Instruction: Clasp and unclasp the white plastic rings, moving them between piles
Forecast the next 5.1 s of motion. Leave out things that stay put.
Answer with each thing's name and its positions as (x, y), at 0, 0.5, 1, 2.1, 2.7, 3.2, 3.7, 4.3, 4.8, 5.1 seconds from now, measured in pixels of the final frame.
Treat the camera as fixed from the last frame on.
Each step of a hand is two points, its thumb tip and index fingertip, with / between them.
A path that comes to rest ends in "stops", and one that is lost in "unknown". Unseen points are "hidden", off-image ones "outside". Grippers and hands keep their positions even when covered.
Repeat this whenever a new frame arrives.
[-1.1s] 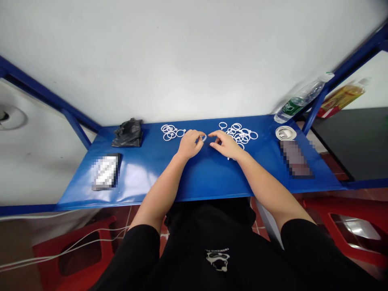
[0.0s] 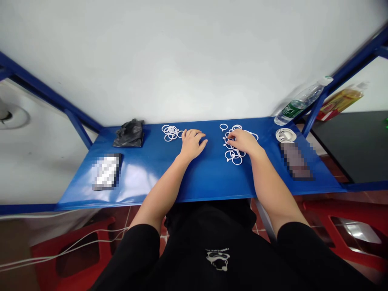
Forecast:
white plastic ring: (228, 141) (223, 140) (214, 149) (210, 147) (192, 129) (179, 132) hidden hidden hidden hidden
white plastic ring: hidden hidden hidden hidden hidden (226, 139) (220, 143) (212, 144) (213, 147) (213, 148)
left hand: (206, 140)/(206, 137) (207, 140)/(207, 135) (213, 145)/(215, 144) (205, 147)/(209, 148) (189, 131)/(195, 130) (183, 131)/(182, 131) (205, 138)/(204, 134) (210, 143)/(210, 145) stops
right hand: (228, 141)/(227, 140) (224, 137)/(222, 138) (215, 146)/(214, 147) (211, 150)/(211, 151) (220, 141)/(218, 136) (227, 139)/(221, 137) (218, 142)/(211, 143) (214, 141)/(211, 139) (218, 145)/(213, 148) (217, 145)/(212, 148)

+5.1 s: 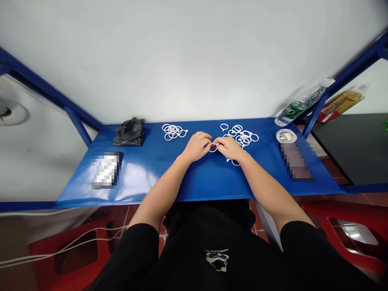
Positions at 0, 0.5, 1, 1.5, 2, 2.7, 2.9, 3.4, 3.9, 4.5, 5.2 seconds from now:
white plastic ring: (213, 148) (214, 146) (193, 128) (184, 135) stops
white plastic ring: hidden hidden (230, 155) (230, 155) (228, 159) (217, 149) (215, 148) (212, 142) (213, 144) (199, 130) hidden
white plastic ring: hidden hidden (236, 161) (236, 161) (234, 160) (217, 152) stops
left hand: (211, 144)/(211, 146) (214, 144)/(213, 147) (195, 130)/(194, 133) (190, 133)/(189, 133) (205, 141)/(205, 140) (211, 151)/(214, 149) (211, 151)/(212, 150) (211, 143)/(211, 144) (211, 143)/(211, 144) (200, 133)/(198, 135) (215, 149)/(212, 145)
right hand: (218, 145)/(212, 148) (220, 144)/(212, 147) (228, 140)/(223, 137) (235, 150)/(235, 147) (229, 156)/(227, 148) (218, 145)/(217, 146) (216, 146)/(215, 144) (215, 143)/(211, 141) (217, 145)/(214, 144) (218, 143)/(213, 138) (217, 148)/(215, 149)

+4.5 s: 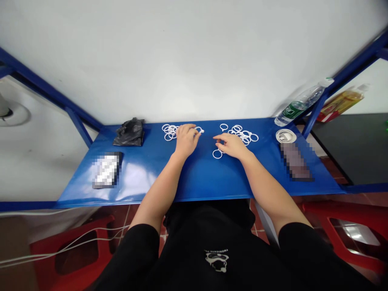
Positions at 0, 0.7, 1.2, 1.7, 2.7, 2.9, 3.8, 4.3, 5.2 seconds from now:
white plastic ring: (199, 130) hidden hidden hidden (191, 138) (191, 138) (191, 138) (191, 138) hidden
white plastic ring: (217, 154) (216, 152) (212, 147) (214, 144) (214, 147) (211, 146) (212, 144) (213, 144) (199, 131)
left hand: (199, 134)/(198, 135) (215, 149)/(212, 145) (211, 142)/(211, 145) (214, 145)/(213, 147) (213, 145)/(213, 144) (210, 143)/(212, 144) (213, 144)/(212, 146) (213, 143)/(211, 145) (202, 134)/(200, 135)
right hand: (217, 144)/(212, 138) (216, 148)/(215, 149) (215, 145)/(212, 147) (218, 144)/(212, 146) (216, 143)/(214, 144) (213, 144)/(212, 144) (216, 145)/(214, 145) (216, 145)/(214, 145) (228, 135)/(225, 128)

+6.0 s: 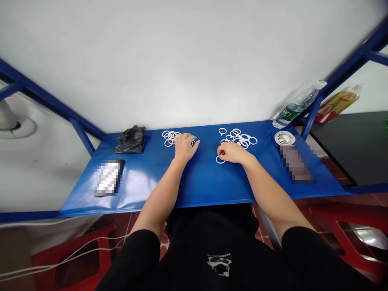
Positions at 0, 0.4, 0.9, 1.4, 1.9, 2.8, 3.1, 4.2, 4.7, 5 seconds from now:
white plastic ring: (221, 158) (215, 153) (214, 154) (212, 146) (191, 139) hidden hidden hidden hidden hidden
white plastic ring: (222, 131) (222, 131) (222, 131) (222, 131) (222, 131) (214, 154) (214, 153) (214, 148) (181, 133) hidden
left hand: (198, 141)/(196, 139) (213, 151)/(211, 154) (211, 151)/(210, 155) (212, 149)/(210, 151) (194, 140)/(192, 140) (212, 154)/(213, 151) (212, 158)/(213, 152) (213, 149)/(213, 152) (191, 136)/(189, 140) (191, 138)/(187, 142)
right hand: (221, 155)/(220, 157) (214, 149)/(213, 150) (215, 151)/(212, 151) (218, 147)/(209, 143) (218, 146)/(215, 141) (213, 152)/(211, 151) (212, 161)/(211, 153) (218, 148)/(211, 151) (230, 137)/(228, 129) (232, 140)/(226, 137)

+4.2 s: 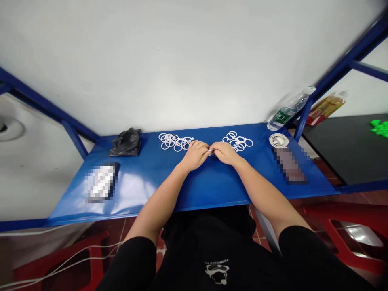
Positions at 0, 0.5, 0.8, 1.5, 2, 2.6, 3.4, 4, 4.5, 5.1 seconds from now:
white plastic ring: (210, 150) (177, 135) hidden hidden hidden hidden hidden hidden hidden hidden
white plastic ring: hidden hidden (226, 140) (220, 139) (210, 152) (208, 150) (210, 157) (211, 154) (193, 145) hidden
white plastic ring: hidden (216, 146) (216, 146) (216, 146) (216, 146) (216, 146) (216, 146) (216, 146) (216, 146) (206, 154)
left hand: (210, 151)/(210, 154) (188, 138)/(186, 143) (188, 141)/(184, 144) (200, 145)/(197, 143) (206, 150)/(209, 150) (207, 149)/(207, 153) (211, 154)/(208, 158) (213, 156)/(211, 157) (196, 146)/(194, 146) (206, 149)/(206, 151)
right hand: (214, 150)/(208, 153) (226, 139)/(225, 131) (228, 142)/(223, 139) (222, 139)/(217, 136) (211, 148)/(205, 148) (210, 150)/(205, 148) (210, 154)/(211, 156) (212, 153)/(211, 158) (213, 151)/(207, 148) (210, 150)/(205, 150)

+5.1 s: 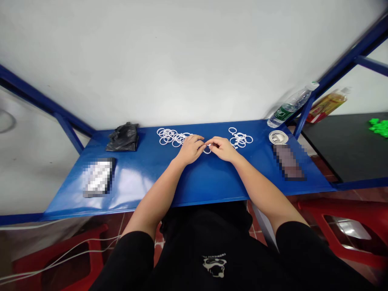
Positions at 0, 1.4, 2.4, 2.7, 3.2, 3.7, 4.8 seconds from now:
white plastic ring: (207, 150) (190, 136) hidden hidden hidden hidden hidden
white plastic ring: (221, 141) (221, 141) (207, 149) (208, 148) (210, 148) (209, 147) (194, 138)
left hand: (206, 145)/(206, 147) (196, 139)/(192, 142) (206, 145)/(205, 146) (207, 145)/(205, 147) (210, 147)/(207, 149) (211, 148)/(208, 151) (199, 140)/(195, 145)
right hand: (210, 146)/(205, 146) (225, 139)/(220, 134) (210, 146)/(208, 149) (212, 147)/(208, 149) (215, 146)/(209, 150) (215, 146)/(207, 149) (228, 137)/(223, 134)

